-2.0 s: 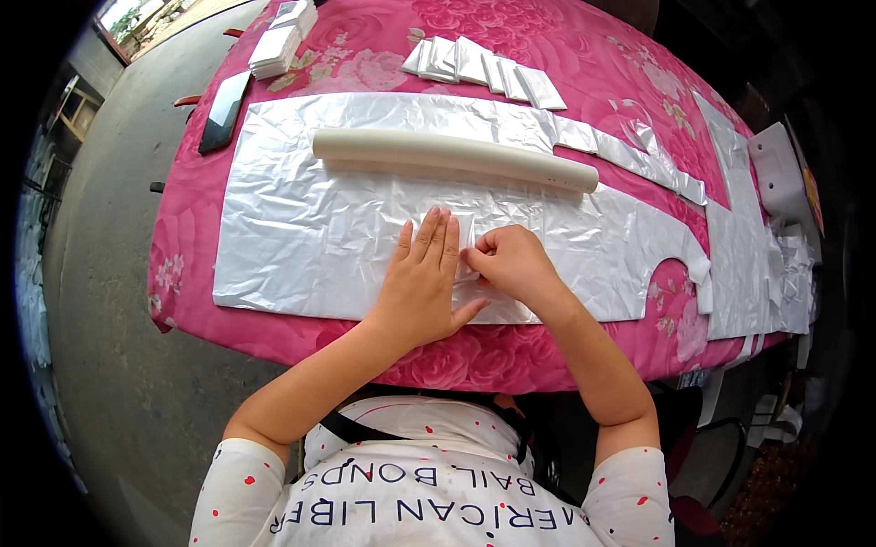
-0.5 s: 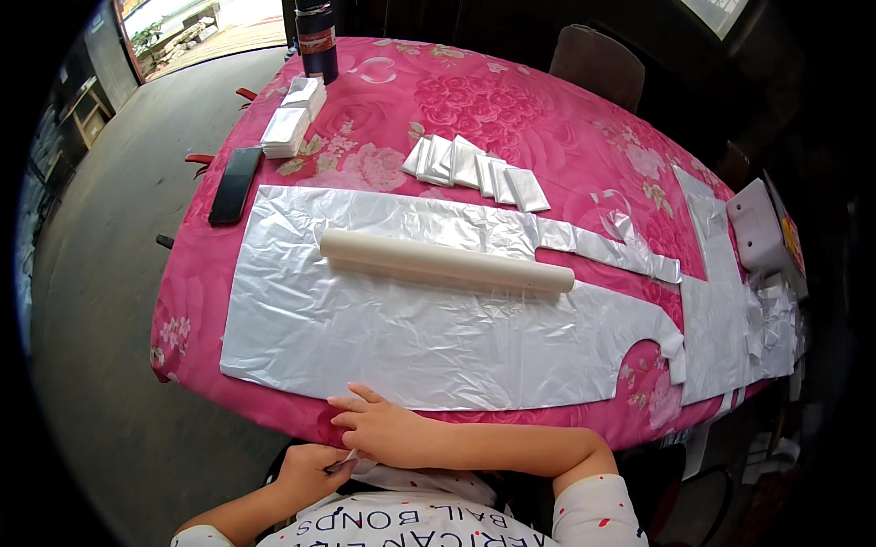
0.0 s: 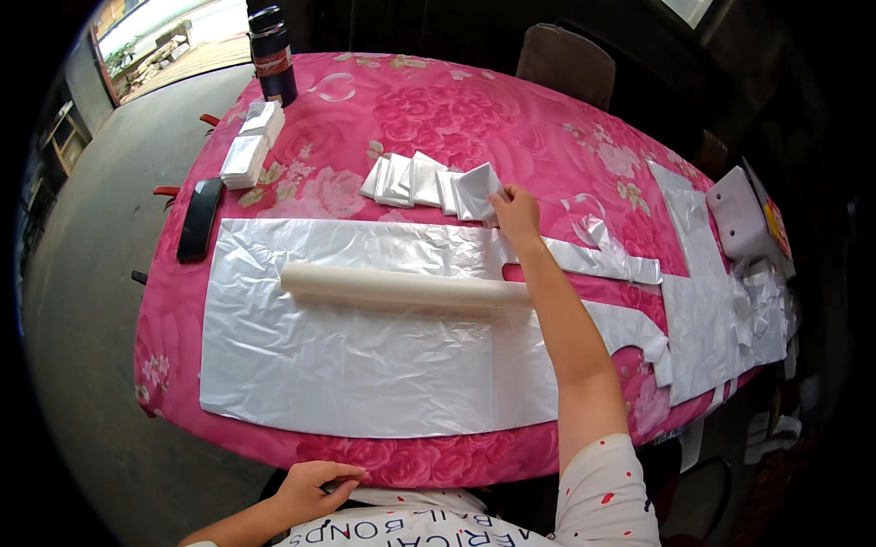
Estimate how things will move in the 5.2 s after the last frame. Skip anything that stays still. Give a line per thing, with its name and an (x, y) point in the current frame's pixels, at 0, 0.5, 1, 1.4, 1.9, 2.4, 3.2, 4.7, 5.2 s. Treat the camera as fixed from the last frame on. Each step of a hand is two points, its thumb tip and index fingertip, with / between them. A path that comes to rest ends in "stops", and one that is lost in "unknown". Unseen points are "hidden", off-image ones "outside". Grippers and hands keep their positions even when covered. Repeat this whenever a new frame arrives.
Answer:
white plastic tube: (413, 289) (414, 310) (445, 376) (464, 378) (469, 380) (472, 383) stops
thin white plastic apron: (418, 342) (418, 342) (418, 342) (418, 342) (478, 330) (458, 328) (439, 338) (451, 343) (425, 336)
left hand: (352, 483)/(360, 469) (364, 464)/(367, 430) (449, 416)/(449, 361) (469, 415)/(472, 364) (477, 416)/(482, 368) (465, 389)/(470, 383) (373, 389)/(378, 381) (400, 401)/(400, 389) (358, 391)/(362, 374)
right hand: (488, 195)/(496, 194) (472, 359)/(483, 318) (534, 353)/(545, 317) (635, 329)/(642, 318) (632, 336)/(639, 338) (477, 428)/(488, 399) (638, 364)/(645, 351) (667, 353)/(669, 354) (446, 488)/(471, 471)

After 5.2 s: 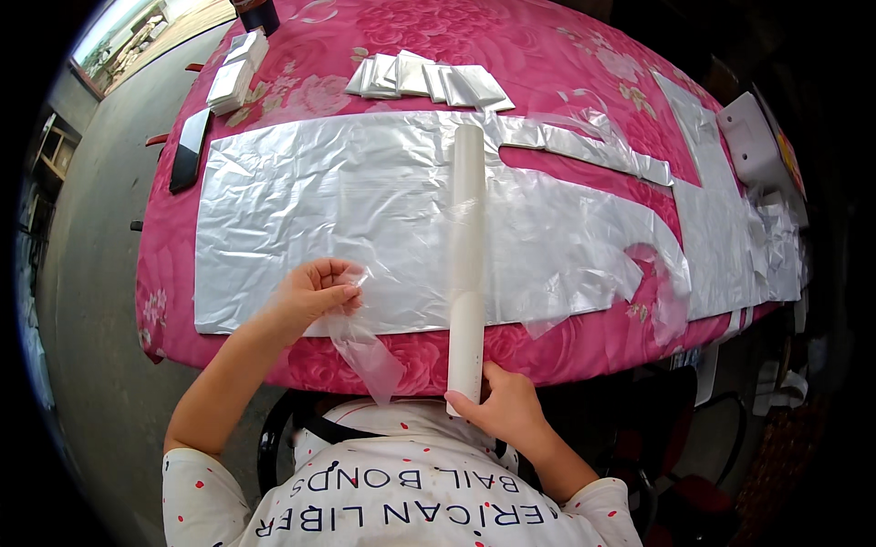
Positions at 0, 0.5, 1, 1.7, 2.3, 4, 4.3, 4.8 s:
white plastic tube: (467, 267) (473, 264) (480, 262) (458, 244) (458, 244) (229, 258) (214, 263) (197, 268)
thin white plastic apron: (431, 246) (414, 231) (434, 211) (426, 206) (410, 197) (308, 221) (279, 223) (251, 218)
left hand: (350, 287)/(355, 272) (233, 236)/(234, 208) (455, 267)/(458, 218) (456, 269)/(454, 222) (460, 271)/(456, 221) (178, 269)/(210, 263) (187, 371)/(203, 352) (261, 389)/(236, 349)
right hand: (450, 398)/(477, 380) (468, 395)/(491, 377) (472, 395)/(491, 380) (469, 130)/(477, 138) (265, 155)/(262, 138) (273, 406)/(236, 370) (248, 298)/(225, 258) (208, 267)/(215, 204)

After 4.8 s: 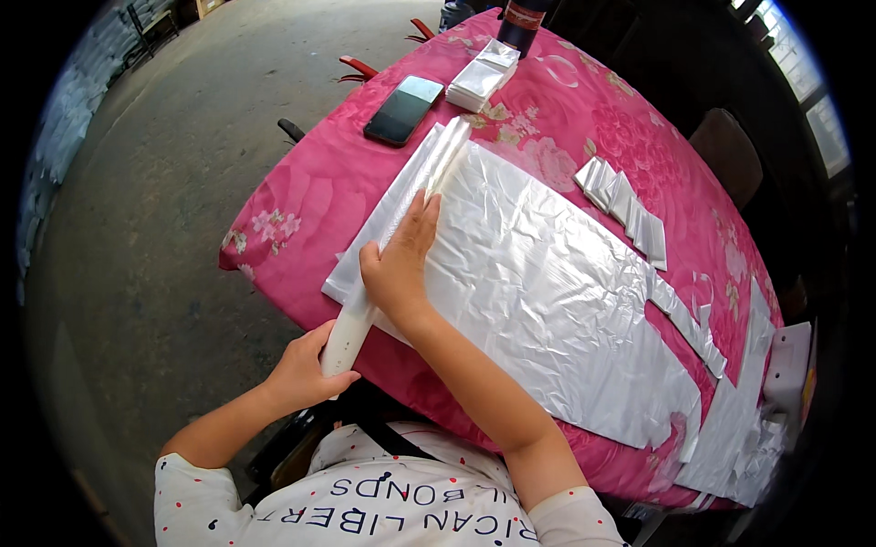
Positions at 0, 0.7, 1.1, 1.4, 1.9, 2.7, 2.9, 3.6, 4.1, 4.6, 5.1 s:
white plastic tube: (393, 249) (514, 325) (495, 324) (463, 379) (431, 389) (472, 391) (538, 355) (543, 349) (652, 341) (566, 320) (594, 285)
thin white plastic apron: (413, 212) (531, 277) (510, 291) (491, 347) (479, 356) (560, 331) (543, 317) (560, 319) (557, 329) (538, 345) (534, 357)
left hand: (357, 381)/(348, 329) (415, 455)/(424, 441) (436, 390)/(436, 381) (414, 410)/(411, 420) (399, 426)/(397, 428) (427, 403)/(446, 370) (511, 369)/(536, 344) (486, 451)/(519, 400) (484, 442)/(528, 403) (485, 444)/(517, 429) (464, 440)/(499, 437)
right hand: (370, 238)/(420, 191) (504, 311)/(486, 267) (465, 329)/(471, 300) (561, 296)/(562, 282) (541, 310)/(537, 318) (643, 286)/(638, 292) (615, 269)/(613, 276) (543, 367)/(557, 329) (635, 378)/(659, 353) (572, 340)/(582, 308) (535, 403)/(524, 376)

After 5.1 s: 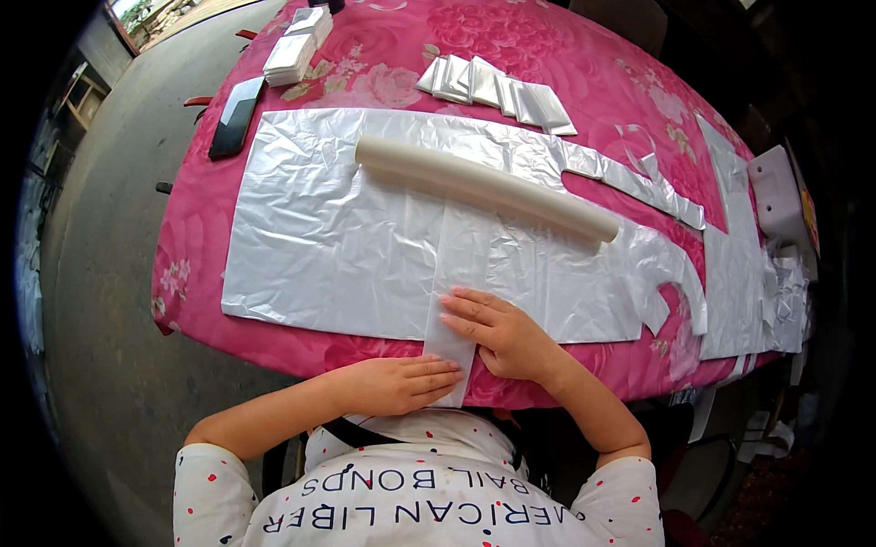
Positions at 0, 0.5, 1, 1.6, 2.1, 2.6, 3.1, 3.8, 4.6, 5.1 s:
thin white plastic apron: (456, 287) (455, 338) (466, 250) (467, 244) (467, 250) (468, 325) (454, 274) (468, 272) (391, 320) (369, 391)
left hand: (423, 402)/(456, 387) (431, 345)/(451, 315) (451, 311)/(447, 248) (459, 317)/(460, 267) (438, 292)/(457, 266) (441, 343)/(462, 310) (434, 286)/(400, 224) (483, 321)/(463, 241) (349, 395)/(360, 392) (357, 393)/(362, 384)
right hand: (480, 336)/(447, 312) (481, 332)/(466, 312) (477, 275)/(480, 290) (479, 298)/(474, 262) (501, 271)/(479, 245) (488, 326)/(478, 314) (474, 280)/(482, 296) (478, 293)/(488, 291) (360, 337)/(365, 280) (383, 378)/(379, 367)

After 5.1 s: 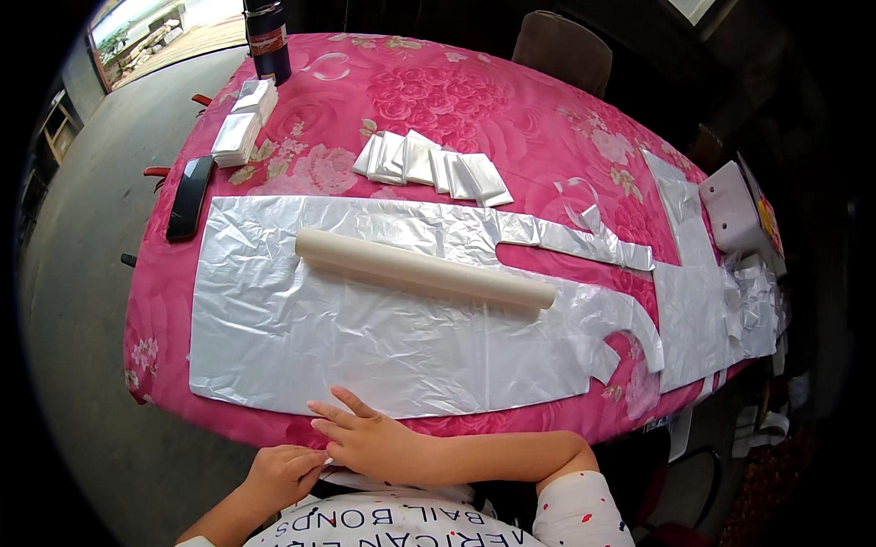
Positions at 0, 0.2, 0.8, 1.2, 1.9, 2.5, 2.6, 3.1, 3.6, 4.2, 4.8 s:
white plastic tube: (427, 269) (427, 269) (427, 269) (412, 344) (462, 345) (471, 348) (469, 346) (469, 347) (477, 347) (478, 350) (484, 351)
thin white plastic apron: (328, 464) (369, 351) (491, 177) stops
thin white plastic apron: (418, 321) (418, 321) (418, 321) (418, 321) (487, 324) (540, 354) (540, 358) (430, 328) (419, 318) (446, 316) (448, 306)
left hand: (320, 464)/(322, 456) (324, 449)/(325, 433) (329, 456)/(333, 443) (381, 404)/(373, 346) (468, 384)/(475, 327) (494, 386)/(490, 339) (483, 378)/(481, 354) (275, 332)/(277, 335) (252, 281)/(260, 261) (455, 369)/(456, 321) (455, 371)/(454, 321)
right hand: (341, 451)/(336, 442) (391, 340)/(397, 332) (477, 225)/(481, 200) (456, 384)/(452, 347) (618, 315)/(626, 309) (545, 364)/(550, 330) (485, 416)/(486, 367) (456, 465)/(481, 443) (468, 463)/(481, 456) (467, 460)/(487, 458) (512, 219)/(498, 217)

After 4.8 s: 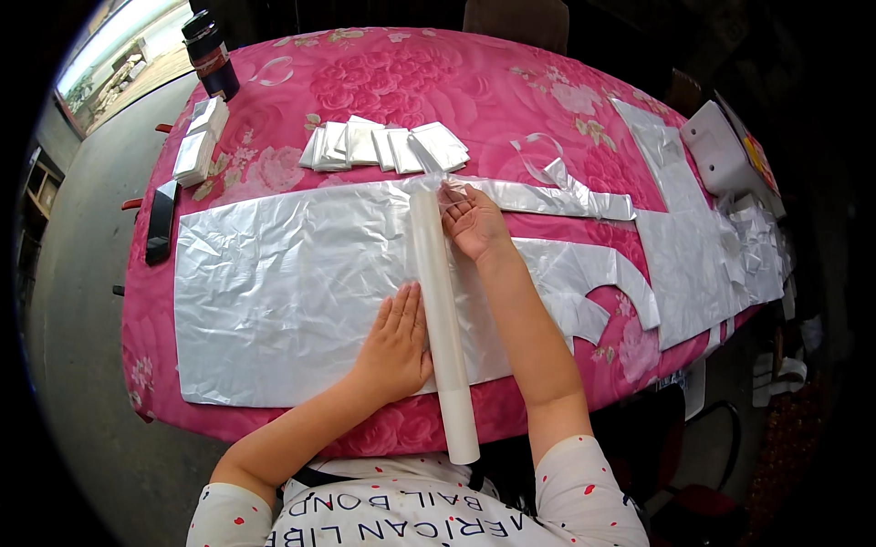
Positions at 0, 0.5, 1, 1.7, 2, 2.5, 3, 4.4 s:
white plastic tube: (441, 321) (441, 321) (441, 321) (442, 326) (407, 329) (240, 334) (195, 334) (323, 410)
thin white plastic apron: (390, 280) (386, 280) (363, 284) (399, 294) (379, 284) (225, 309) (190, 294) (325, 372)
left hand: (427, 349)/(419, 297) (432, 348)/(424, 296) (436, 341)/(431, 296) (371, 191)/(407, 210) (308, 224)/(347, 239) (174, 389)/(201, 385) (232, 435)/(198, 402) (300, 467)/(329, 467)
right hand: (469, 184)/(455, 185) (548, 106)/(524, 87) (208, 327)/(215, 287) (460, 344)/(454, 306) (388, 373)/(372, 329) (266, 365)/(240, 333) (181, 334)/(169, 302) (419, 251)/(415, 241)

